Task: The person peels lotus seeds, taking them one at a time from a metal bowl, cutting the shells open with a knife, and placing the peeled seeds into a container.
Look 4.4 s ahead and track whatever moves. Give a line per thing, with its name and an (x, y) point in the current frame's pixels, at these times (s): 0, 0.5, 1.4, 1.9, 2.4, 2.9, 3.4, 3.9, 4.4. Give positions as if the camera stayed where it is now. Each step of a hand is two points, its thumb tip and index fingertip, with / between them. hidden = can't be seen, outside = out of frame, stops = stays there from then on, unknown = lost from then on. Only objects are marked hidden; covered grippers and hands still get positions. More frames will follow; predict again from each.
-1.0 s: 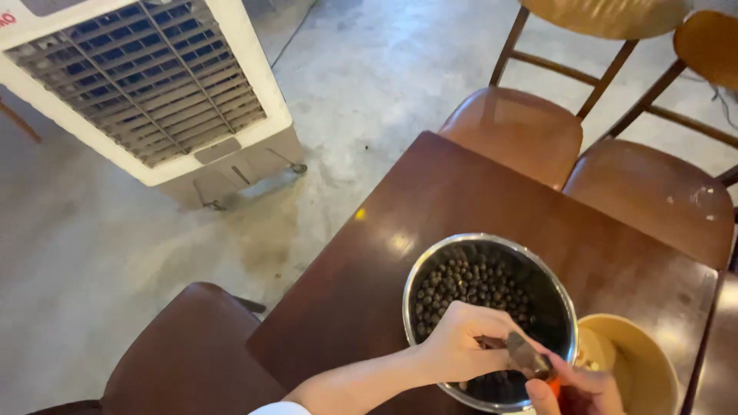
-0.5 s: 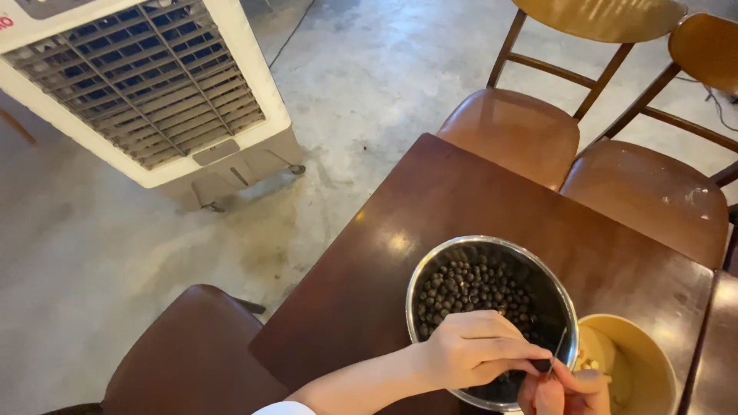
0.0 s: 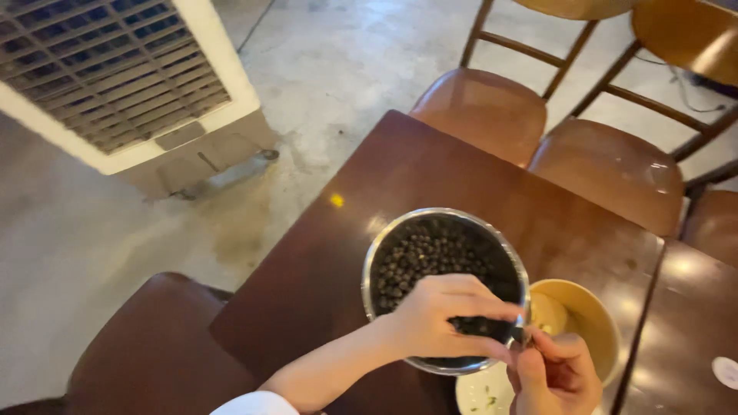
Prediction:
knife with orange handle: (525, 338) (545, 340) (528, 335) (516, 334) (525, 335) (502, 365) (456, 401) (486, 381) (500, 342)
dark lotus seed: hidden hidden hidden hidden hidden hidden hidden (456, 372) (424, 313)
left hand: (504, 346)/(511, 319) (495, 310)/(531, 297) (508, 285)/(524, 278) (527, 319)/(525, 305) (537, 335)/(527, 314) (502, 366)/(509, 366) (458, 404)/(459, 391) (454, 370)/(462, 377) (421, 310)/(422, 333)
right hand: (535, 355)/(539, 353) (553, 352)/(557, 343) (535, 342)/(536, 335) (522, 341)/(523, 329) (530, 354)/(531, 334) (503, 388)/(517, 358) outside/(461, 387) (521, 390)/(487, 392) (522, 357)/(512, 319)

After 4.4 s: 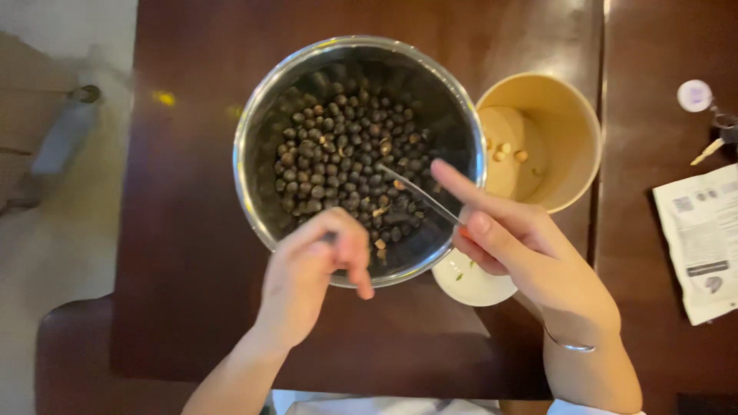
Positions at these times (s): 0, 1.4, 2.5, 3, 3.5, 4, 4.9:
knife with orange handle: (447, 214) (391, 305) hidden hidden hidden (525, 337) (385, 288)
dark lotus seed: (330, 237) (375, 277) (352, 249) (359, 253) (369, 256) (368, 267) (367, 257)
left hand: (321, 238)/(341, 263) (364, 282)/(366, 266) (343, 259)/(358, 236) (347, 262)/(365, 244) (357, 264)/(376, 245) (360, 279)/(373, 252) (364, 272)/(366, 248)
right hand: (481, 222)/(453, 176) (408, 316)/(395, 260) (424, 299)/(406, 244) (463, 302)/(453, 238) (577, 294)/(573, 231) (541, 302)/(522, 236) (389, 297)/(388, 254)

